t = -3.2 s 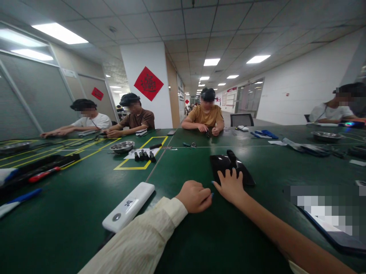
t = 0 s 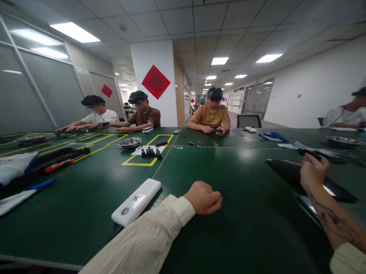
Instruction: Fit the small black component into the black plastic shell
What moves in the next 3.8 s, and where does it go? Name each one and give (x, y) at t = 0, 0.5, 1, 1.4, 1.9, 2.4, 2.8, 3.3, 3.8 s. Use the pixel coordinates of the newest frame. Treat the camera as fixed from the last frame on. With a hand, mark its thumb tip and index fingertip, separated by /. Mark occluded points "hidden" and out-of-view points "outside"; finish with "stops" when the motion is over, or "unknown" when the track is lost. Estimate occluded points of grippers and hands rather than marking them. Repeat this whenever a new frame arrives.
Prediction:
glossy black plastic shell: (297, 177) (297, 177) (297, 177) (297, 177) (311, 177) (307, 176) (307, 175) (309, 173) (311, 170)
small black component: hidden (221, 167) (184, 183) stops

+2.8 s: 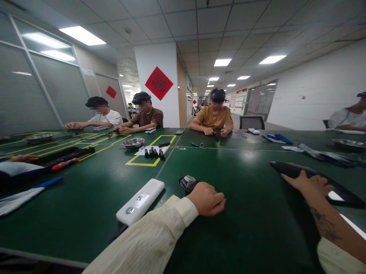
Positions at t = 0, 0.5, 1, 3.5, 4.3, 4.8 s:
glossy black plastic shell: (315, 178) (317, 175) (319, 173) (221, 190) (219, 194) (217, 194)
small black component: (188, 183) (188, 183) (188, 183) (188, 183) (175, 184) (171, 185)
left hand: (225, 202)/(215, 203) (225, 202)/(215, 203) (225, 202)/(215, 204) (226, 205)/(217, 205) (204, 175)/(202, 171) (192, 175)/(187, 173)

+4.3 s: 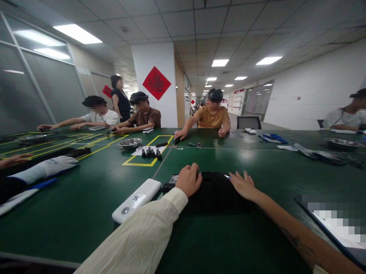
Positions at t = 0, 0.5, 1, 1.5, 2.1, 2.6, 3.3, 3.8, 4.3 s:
small black component: (171, 184) (167, 185) (167, 185) (175, 173) (202, 173) (204, 174) (201, 172) (200, 169) (193, 169)
left hand: (200, 174)/(198, 171) (188, 175)/(184, 173) (187, 175)/(181, 174) (195, 170)/(197, 162) (206, 180)/(213, 173) (206, 175)/(207, 164) (204, 174)/(201, 171) (205, 174)/(203, 173) (211, 185)/(210, 186)
right hand: (230, 178)/(230, 174) (231, 176)/(233, 169) (231, 176)/(233, 170) (231, 176)/(230, 171) (230, 177)/(227, 173) (232, 178)/(227, 174) (232, 178)/(228, 171) (231, 178)/(227, 172) (228, 178)/(221, 170)

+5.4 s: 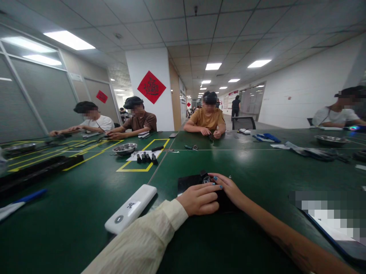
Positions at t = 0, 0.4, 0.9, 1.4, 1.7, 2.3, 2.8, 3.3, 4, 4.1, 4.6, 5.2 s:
glossy black plastic shell: (220, 198) (219, 200) (210, 198) (210, 198) (210, 198) (210, 198) (210, 198) (210, 198) (207, 197) stops
small black component: (207, 179) (207, 175) (212, 173) (207, 176) (208, 176) (208, 174) (206, 174) (201, 175) (200, 174) (200, 174) (199, 172) (198, 170)
left hand: (216, 206)/(216, 206) (213, 198)/(216, 199) (209, 189)/(211, 181) (204, 188)/(202, 174) (206, 189)/(202, 176) (201, 183)/(202, 175) (201, 183)/(200, 181) (201, 182)/(201, 177) (200, 180)/(199, 178) (199, 179)/(199, 177) (197, 174)/(201, 173) (195, 171)/(199, 178)
right hand: (214, 179)/(208, 175) (214, 183)/(210, 174) (218, 177)/(215, 170) (217, 176)/(214, 170) (216, 177)/(213, 169) (217, 180)/(212, 168) (215, 184)/(213, 166) (213, 190)/(211, 168) (213, 194)/(208, 173) (213, 194)/(208, 173) stops

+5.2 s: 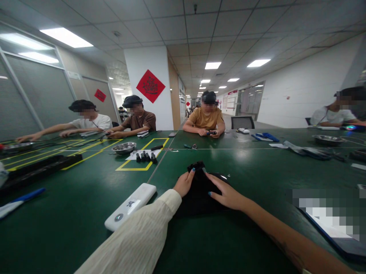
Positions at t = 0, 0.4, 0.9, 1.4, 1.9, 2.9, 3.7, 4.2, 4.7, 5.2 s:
glossy black plastic shell: (204, 195) (204, 195) (205, 195) (206, 195) (207, 195) (210, 195) (210, 194) (211, 194) (213, 197) (219, 213)
small black component: (197, 169) (200, 169) (204, 171) (205, 175) (205, 176) (208, 174) (208, 175) (209, 176) (211, 177) (215, 185)
left hand: (194, 170)/(198, 176) (197, 179)/(198, 173) (196, 182)/(199, 173) (200, 181)/(201, 177) (200, 182)/(197, 165) (198, 181)/(208, 170) (197, 181)/(208, 171) (197, 184)/(208, 168) (199, 185)/(210, 171) (206, 189)/(214, 175)
right hand: (210, 193)/(205, 173) (209, 189)/(205, 175) (210, 187)/(207, 173) (210, 189)/(206, 176) (212, 185)/(211, 164) (227, 174)/(227, 159) (234, 176)/(229, 174) (220, 180)/(214, 171) (220, 178)/(218, 171) (225, 181)/(225, 183)

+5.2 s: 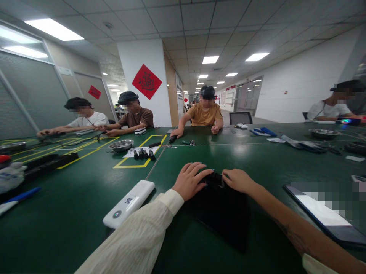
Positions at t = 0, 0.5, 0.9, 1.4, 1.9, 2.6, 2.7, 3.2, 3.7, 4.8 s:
glossy black plastic shell: (217, 207) (211, 205) (210, 205) (210, 206) (211, 205) (212, 205) (212, 205) (210, 205) stops
small black component: (213, 180) (207, 178) (207, 177) (204, 176) (206, 180) (206, 180) (206, 180) (210, 181) (209, 182) (207, 176)
left hand: (204, 184)/(212, 170) (201, 182)/(206, 166) (202, 183)/(205, 166) (196, 173)/(196, 158) (195, 172)/(195, 161) (196, 173)/(197, 160) (196, 172)/(197, 160) (204, 180)/(210, 171) (207, 184)/(209, 177) (199, 180)/(203, 178)
right hand: (223, 176)/(223, 178) (222, 174)/(216, 165) (209, 183)/(206, 163) (213, 179)/(208, 160) (223, 167)/(223, 156) (233, 171)/(229, 168) (232, 170)/(228, 167) (218, 171)/(215, 161) (215, 184)/(209, 181) (209, 179)/(203, 162)

